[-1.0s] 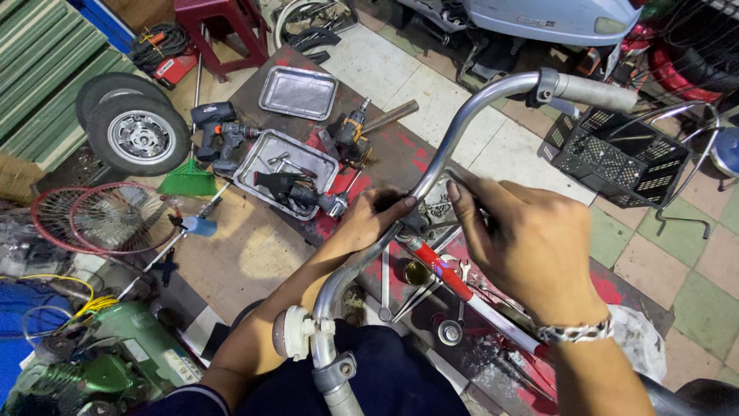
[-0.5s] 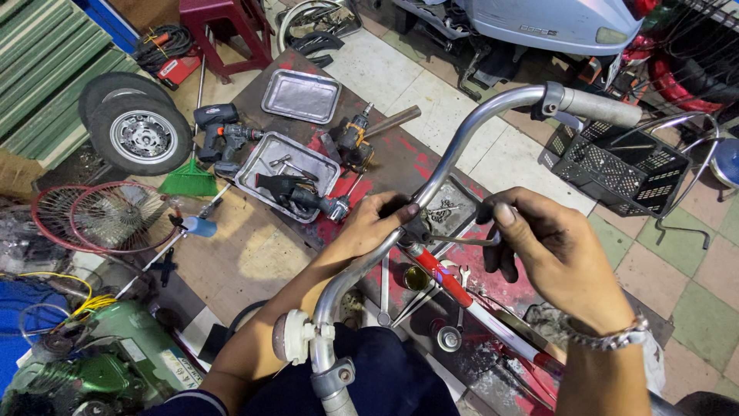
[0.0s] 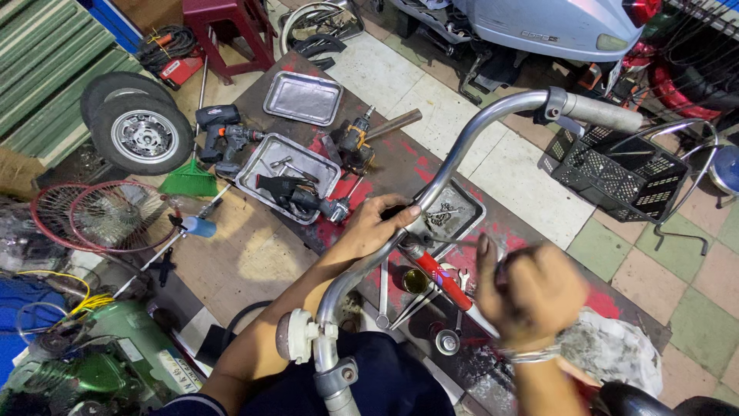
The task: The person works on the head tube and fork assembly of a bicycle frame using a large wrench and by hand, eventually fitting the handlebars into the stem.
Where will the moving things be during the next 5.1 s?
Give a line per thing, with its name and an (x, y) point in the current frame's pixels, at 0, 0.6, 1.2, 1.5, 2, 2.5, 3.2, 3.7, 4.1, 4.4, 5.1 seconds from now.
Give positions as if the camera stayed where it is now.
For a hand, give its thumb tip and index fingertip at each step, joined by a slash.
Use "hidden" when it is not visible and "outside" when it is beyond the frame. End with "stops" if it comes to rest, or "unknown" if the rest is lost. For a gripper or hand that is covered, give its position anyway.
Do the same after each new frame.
L-shaped metal hex key: (462, 243) (472, 245) (461, 207) (467, 232) (464, 236) (477, 233) (461, 233) (471, 234) (468, 247) (471, 245) (450, 236)
right hand: (477, 235)/(504, 258) (463, 278)/(469, 244) (458, 206)/(479, 148) (495, 197)/(475, 189) (472, 234)/(497, 242) (473, 266)/(484, 215) (492, 199)/(477, 185) (478, 232)/(500, 232) (467, 268)/(481, 239) (471, 273)/(469, 236) (480, 195)/(472, 182)

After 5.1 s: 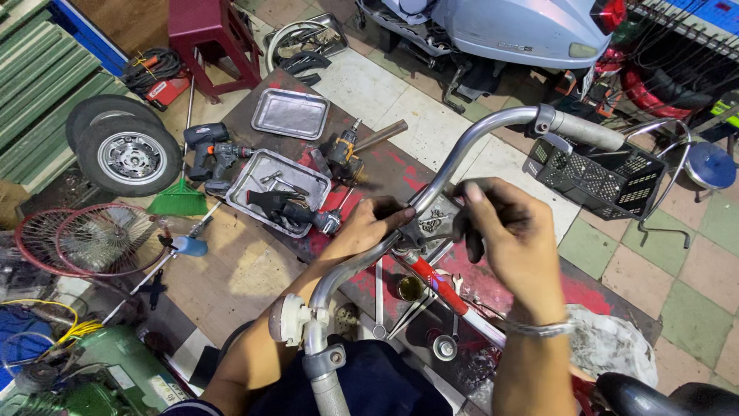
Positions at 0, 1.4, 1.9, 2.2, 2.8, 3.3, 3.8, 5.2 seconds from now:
chrome bicycle handlebar with grey grips and bell: (403, 225) (405, 225) (404, 226) (404, 220) (399, 219) (398, 223) (410, 221) (387, 231)
L-shaped metal hex key: (445, 236) (457, 220) (444, 221) (446, 230) (443, 226) (451, 232) (461, 239) hidden
left hand: (413, 214)/(410, 217) (412, 215)/(410, 215) (410, 220)/(406, 228) (422, 214)/(406, 227) (419, 211)/(407, 220) (420, 213)/(405, 226) (434, 214)/(416, 228) (374, 265)/(368, 220)
right hand: (471, 195)/(463, 183) (440, 227)/(467, 213) (452, 215)/(462, 200) (454, 207)/(469, 208) (451, 193)/(458, 172) (477, 189)/(491, 174) (543, 196)/(509, 212) (332, 268)/(352, 255)

